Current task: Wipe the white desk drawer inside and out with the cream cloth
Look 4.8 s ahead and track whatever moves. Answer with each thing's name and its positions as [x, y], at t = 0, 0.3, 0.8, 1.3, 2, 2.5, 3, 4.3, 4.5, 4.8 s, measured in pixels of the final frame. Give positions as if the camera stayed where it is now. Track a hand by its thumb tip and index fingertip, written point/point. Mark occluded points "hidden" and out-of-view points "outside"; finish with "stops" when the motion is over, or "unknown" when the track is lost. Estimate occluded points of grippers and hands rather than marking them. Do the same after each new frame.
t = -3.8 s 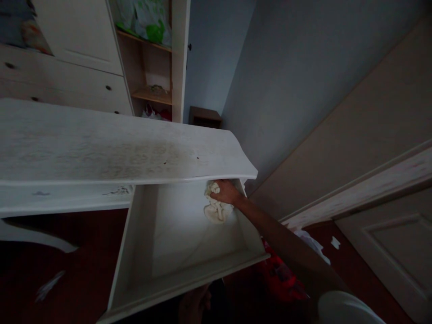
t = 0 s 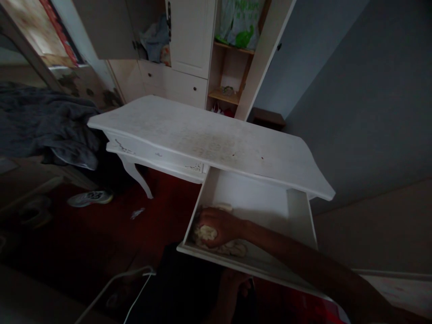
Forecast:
cream cloth: [212, 235] [213, 220] [213, 218] [217, 216] [221, 216] [225, 219] [225, 215] [280, 204] [281, 206] [284, 222]
white desk drawer: [254, 229] [254, 226] [254, 227] [252, 226] [253, 225] [253, 225] [254, 225] [236, 222] stops
left hand: [246, 268]/[246, 275] [243, 264]/[246, 264] [249, 272]/[247, 279] stops
right hand: [202, 245]/[199, 230] [201, 235]/[199, 218] [203, 225]/[206, 202] [203, 244]/[199, 245] [202, 242]/[204, 243] [202, 240]/[205, 241] [210, 239]/[203, 237] [273, 208]/[266, 204] [274, 214]/[265, 204] [283, 245]/[264, 215]

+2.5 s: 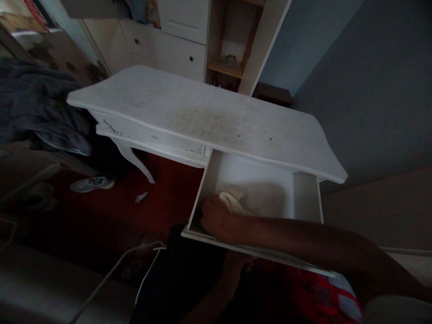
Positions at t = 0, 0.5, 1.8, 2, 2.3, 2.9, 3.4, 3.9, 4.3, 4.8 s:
cream cloth: [229, 203] [229, 200] [286, 187] [287, 190] [289, 205] [291, 208] [291, 208] [290, 204] [289, 205] [291, 214]
white desk drawer: [258, 209] [259, 208] [240, 206] [239, 206] [239, 206] [240, 205] [241, 205] [242, 205] stops
right hand: [205, 223]/[209, 225] [214, 223]/[206, 222] [278, 192]/[271, 188] [279, 197]/[270, 188] [286, 227]/[269, 198] [277, 223]/[263, 214] [279, 223]/[265, 214] [277, 217]/[265, 209] [277, 221]/[262, 214] [280, 235]/[265, 208]

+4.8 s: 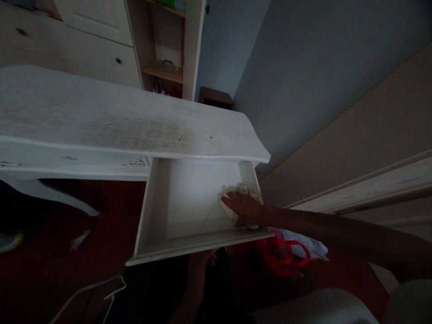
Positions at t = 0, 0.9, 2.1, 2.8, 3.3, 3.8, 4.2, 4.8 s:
cream cloth: [242, 200] [194, 174] [155, 225] [236, 217] [244, 205] [237, 178] [226, 174] [192, 167]
white desk drawer: [202, 206] [207, 207] [214, 202] [206, 202] [200, 208] [200, 210] [206, 207] [208, 208]
left hand: [213, 247]/[214, 254] [207, 243]/[209, 238] [213, 248]/[213, 254] stops
right hand: [237, 220]/[221, 202] [179, 178]/[177, 164] [149, 262]/[128, 256] [243, 244]/[226, 233] [245, 208]/[233, 205] [228, 178]/[221, 179] [212, 181]/[205, 177] [168, 176]/[163, 176]

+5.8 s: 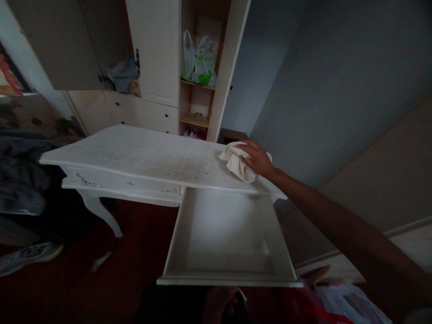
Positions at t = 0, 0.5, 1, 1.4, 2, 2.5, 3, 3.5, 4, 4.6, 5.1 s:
cream cloth: [240, 161] [234, 169] [243, 172] [243, 172] [243, 172] [243, 172] [243, 172] [243, 172] [243, 172] [243, 172] [221, 183]
white desk drawer: [227, 237] [225, 237] [224, 236] [227, 235] [227, 218] [226, 201] [227, 197] stops
right hand: [241, 157]/[233, 148] [238, 175]/[237, 155] unknown

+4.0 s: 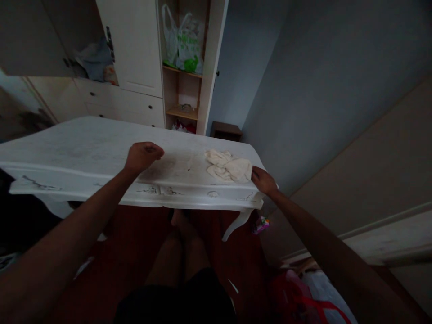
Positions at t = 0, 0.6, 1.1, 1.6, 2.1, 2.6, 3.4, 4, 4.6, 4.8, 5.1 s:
cream cloth: [229, 167] [229, 167] [205, 181] [175, 198] [167, 200] [195, 204] [221, 205] [219, 205] [232, 208] [236, 208] [210, 213]
left hand: [161, 153]/[162, 153] [151, 159]/[152, 160] [148, 157]/[150, 157] stops
right hand: [251, 173]/[248, 169] [246, 155]/[246, 162] unknown

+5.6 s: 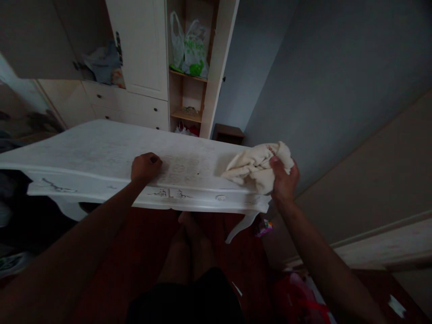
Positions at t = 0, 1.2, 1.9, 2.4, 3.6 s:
cream cloth: [258, 166] [247, 165] stops
right hand: [274, 158]/[276, 152] [269, 163]/[272, 164] [277, 162]/[270, 169] [268, 189]/[259, 198] [221, 207]/[218, 213]

